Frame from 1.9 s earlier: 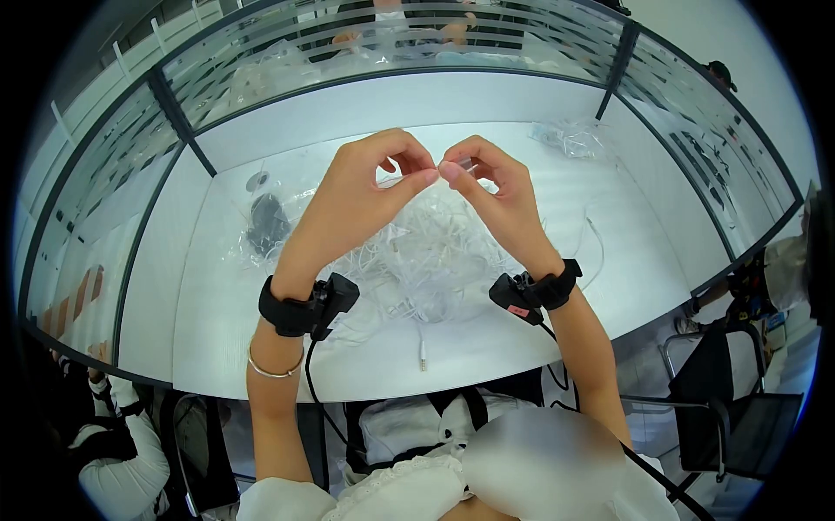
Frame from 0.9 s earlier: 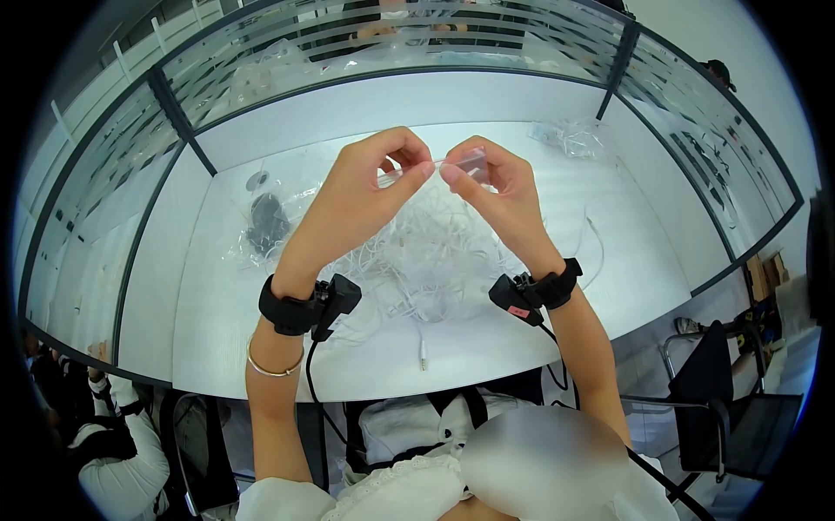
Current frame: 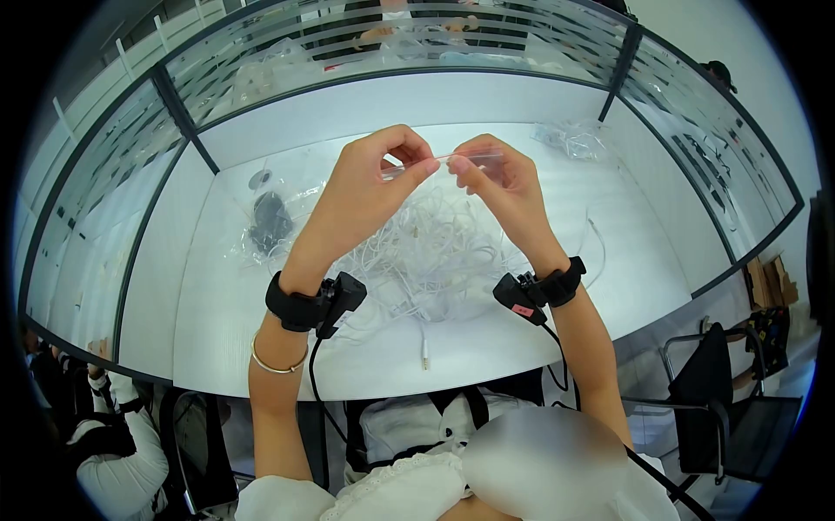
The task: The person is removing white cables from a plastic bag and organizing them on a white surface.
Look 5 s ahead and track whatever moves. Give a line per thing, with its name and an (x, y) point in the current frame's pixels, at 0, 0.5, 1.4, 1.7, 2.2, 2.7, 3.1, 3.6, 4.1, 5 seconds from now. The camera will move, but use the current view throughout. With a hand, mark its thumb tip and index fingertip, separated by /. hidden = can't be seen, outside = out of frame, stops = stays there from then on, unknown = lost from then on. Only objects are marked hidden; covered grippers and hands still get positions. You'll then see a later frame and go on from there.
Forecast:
small clear zip bag with white cable: (444, 186) (441, 191) (441, 194) (442, 187) (439, 198) (440, 192) (447, 182) (446, 178) (444, 169) (447, 175)
left hand: (436, 164)/(426, 165) (437, 173)/(427, 176) (439, 174)/(426, 179) (432, 168)/(423, 172) (440, 178)/(432, 178) (437, 172)/(425, 176) (435, 166)/(425, 168) (432, 161)/(423, 165) (413, 151)/(401, 154) (423, 151)/(417, 154)
right hand: (454, 165)/(452, 164) (453, 165)/(446, 169) (447, 172)/(446, 175) (456, 166)/(454, 166) (450, 176)/(450, 172) (456, 166)/(454, 172) (469, 156)/(469, 165) (466, 157)/(464, 156) (485, 140)/(478, 144) (505, 131)/(471, 144)

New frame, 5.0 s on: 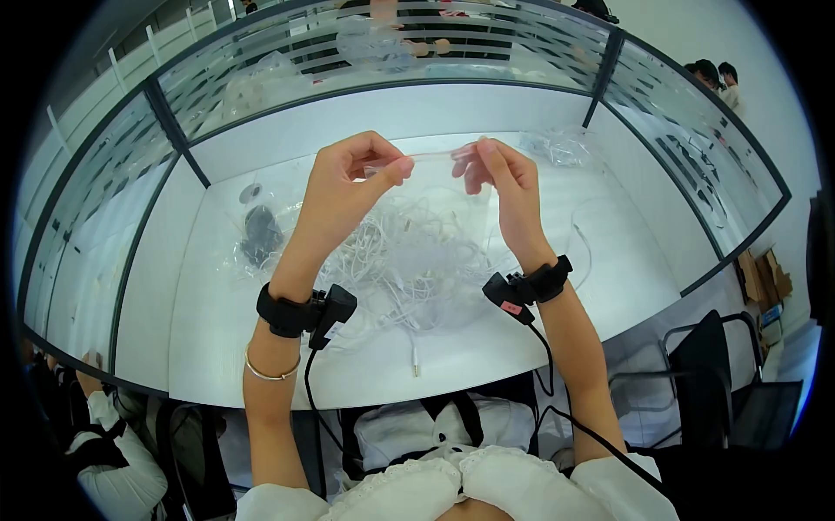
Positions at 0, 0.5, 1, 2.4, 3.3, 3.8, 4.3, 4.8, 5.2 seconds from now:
small clear zip bag with white cable: (431, 186) (407, 168) (401, 184) (544, 142) stops
tangled bunch of white cables: (404, 257) (404, 257) (404, 257) (404, 257) (423, 241) (402, 197) (415, 223) (389, 217) (362, 226)
left hand: (408, 164)/(402, 167) (363, 130)/(361, 140) (371, 139)/(367, 143) (349, 143)/(352, 135) (356, 203)/(356, 197) (259, 146)/(259, 139) (357, 208)/(357, 206) (380, 279)/(384, 276) (375, 269)/(380, 261)
right hand: (487, 142)/(454, 155) (426, 203)/(406, 216) (414, 239)/(386, 225) (563, 144)/(556, 145) (482, 185)/(478, 190) (530, 152)/(531, 166) (532, 171)/(537, 180) (436, 178)/(426, 159) (366, 194)/(369, 187)

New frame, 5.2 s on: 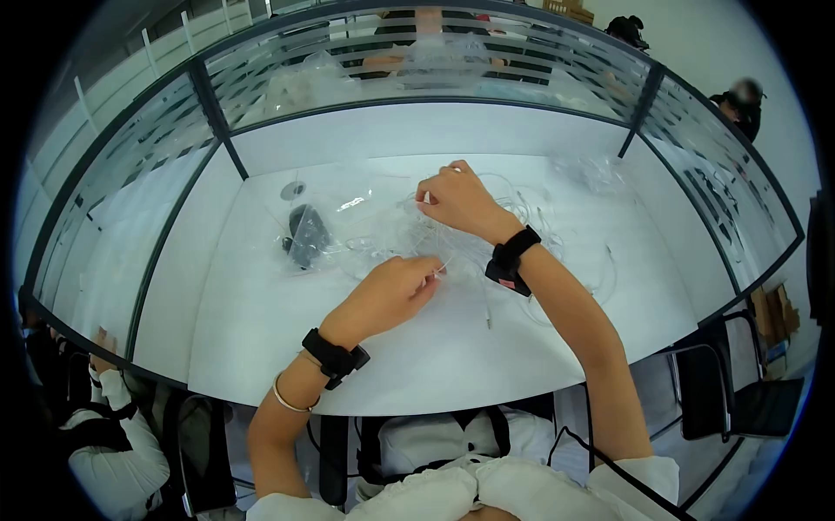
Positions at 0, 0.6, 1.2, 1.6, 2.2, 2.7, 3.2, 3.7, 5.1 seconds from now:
tangled bunch of white cables: (450, 242) (471, 239) (457, 242) (461, 240) (458, 246) (485, 244) (501, 250) (507, 248) (489, 251)
left hand: (433, 282)/(439, 274) (417, 251)/(408, 231) (370, 224)/(372, 213) (374, 238)/(379, 227) (384, 242)/(390, 236) (397, 233)/(403, 215) (448, 249)/(445, 247) (338, 201)/(345, 206) (294, 201)/(306, 209)
right hand: (423, 206)/(425, 200) (522, 66)/(513, 63) (546, 169)/(539, 170) (536, 193)/(532, 185) (470, 196)/(473, 192) (500, 236)/(504, 230) (496, 249)/(500, 240) (623, 177)/(616, 176) (710, 220)/(703, 218)

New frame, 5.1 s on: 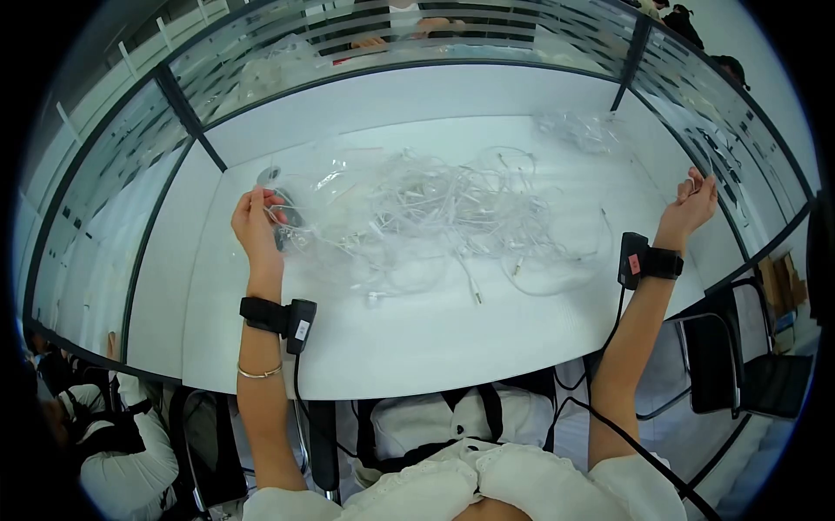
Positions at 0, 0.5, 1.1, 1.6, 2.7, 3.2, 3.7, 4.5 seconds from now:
tangled bunch of white cables: (433, 215) (427, 212) (470, 216) (453, 210) (439, 212) (429, 212) (422, 220) (421, 222)
white wired earphones: hidden hidden (541, 48) (420, 12) (456, 64) (432, 73) (402, 91) (414, 91)
left hand: (257, 186)/(270, 193) (238, 199)/(243, 197) (464, 160)/(467, 139) outside/(381, 25) (431, 56)/(424, 39) (382, 93)/(386, 90) (360, 110)/(335, 120) (324, 107)/(317, 104)

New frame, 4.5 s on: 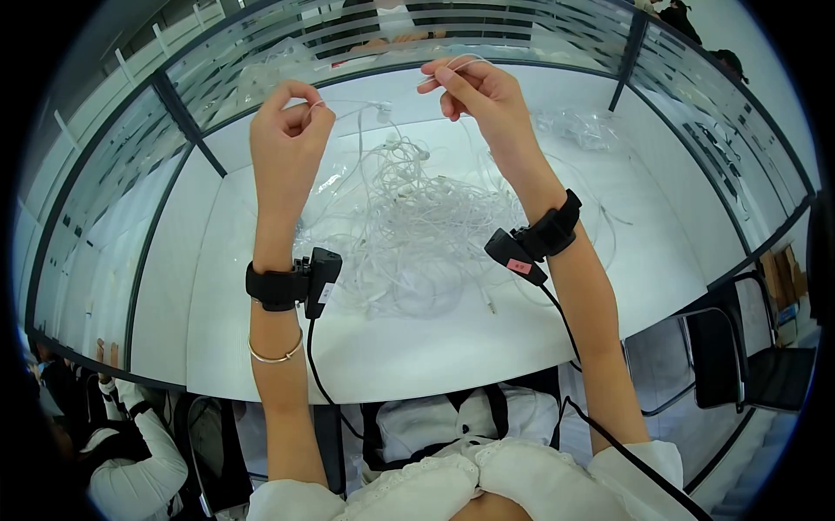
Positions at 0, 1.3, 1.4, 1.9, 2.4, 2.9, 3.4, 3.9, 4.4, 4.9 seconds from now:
tangled bunch of white cables: (424, 225) (424, 232) (425, 232) (428, 223) (436, 223) (438, 225) (444, 225) (448, 236) (462, 237) (462, 239)
white wired earphones: (415, 94) (381, 159) (381, 163) (434, 80) (448, 66) (444, 74) (414, 67) (487, 94) (534, 97) (528, 95)
left hand: (324, 111)/(317, 109) (324, 92)/(349, 119) (319, 91)/(352, 113) (266, 94)/(292, 110) (310, 192)/(333, 146) (415, 143)/(413, 141) (363, 94)/(365, 97) (437, 180)/(439, 170) (428, 181)/(431, 189) (433, 189)/(431, 190)
right hand: (444, 70)/(425, 71) (386, 162)/(388, 177) (388, 176)/(395, 185) (466, 58)/(443, 69) (489, 34)/(461, 35) (506, 24)/(471, 19) (469, 54)/(442, 62) (613, 1)/outside (660, 19)/outside (637, 9)/outside

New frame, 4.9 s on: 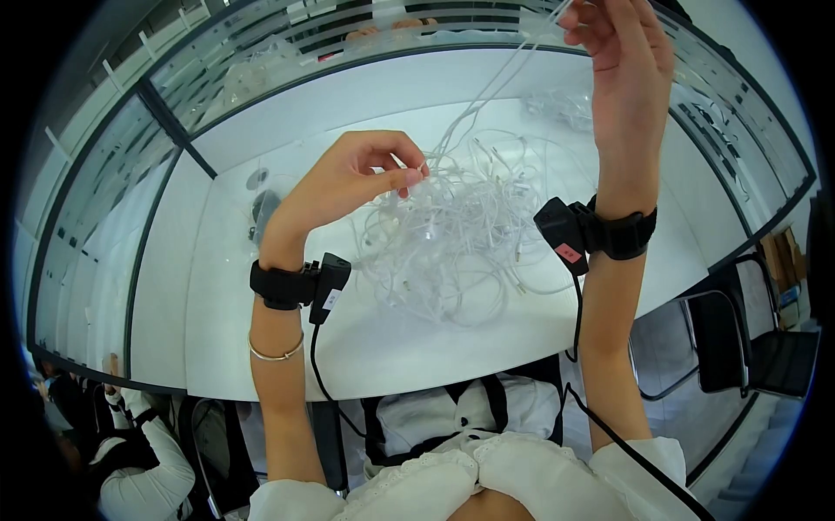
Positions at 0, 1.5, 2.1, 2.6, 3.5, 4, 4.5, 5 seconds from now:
tangled bunch of white cables: (446, 227) (443, 230) (453, 232) (463, 233) stops
white wired earphones: (506, 72) (492, 65) (527, 66) (546, 69) (569, 90) (572, 82) (574, 71) (536, 53)
left hand: (415, 176)/(413, 178) (388, 144)/(393, 158) (433, 185)/(430, 181) (467, 158)/(462, 156) (461, 147)/(469, 117) (441, 133)/(459, 172) (450, 142)/(450, 187) (434, 128)/(449, 172)
right hand: outside outside outside (709, 5)/outside (746, 62)/(728, 31) (719, 44)/(703, 20) (724, 46)/(707, 21) outside

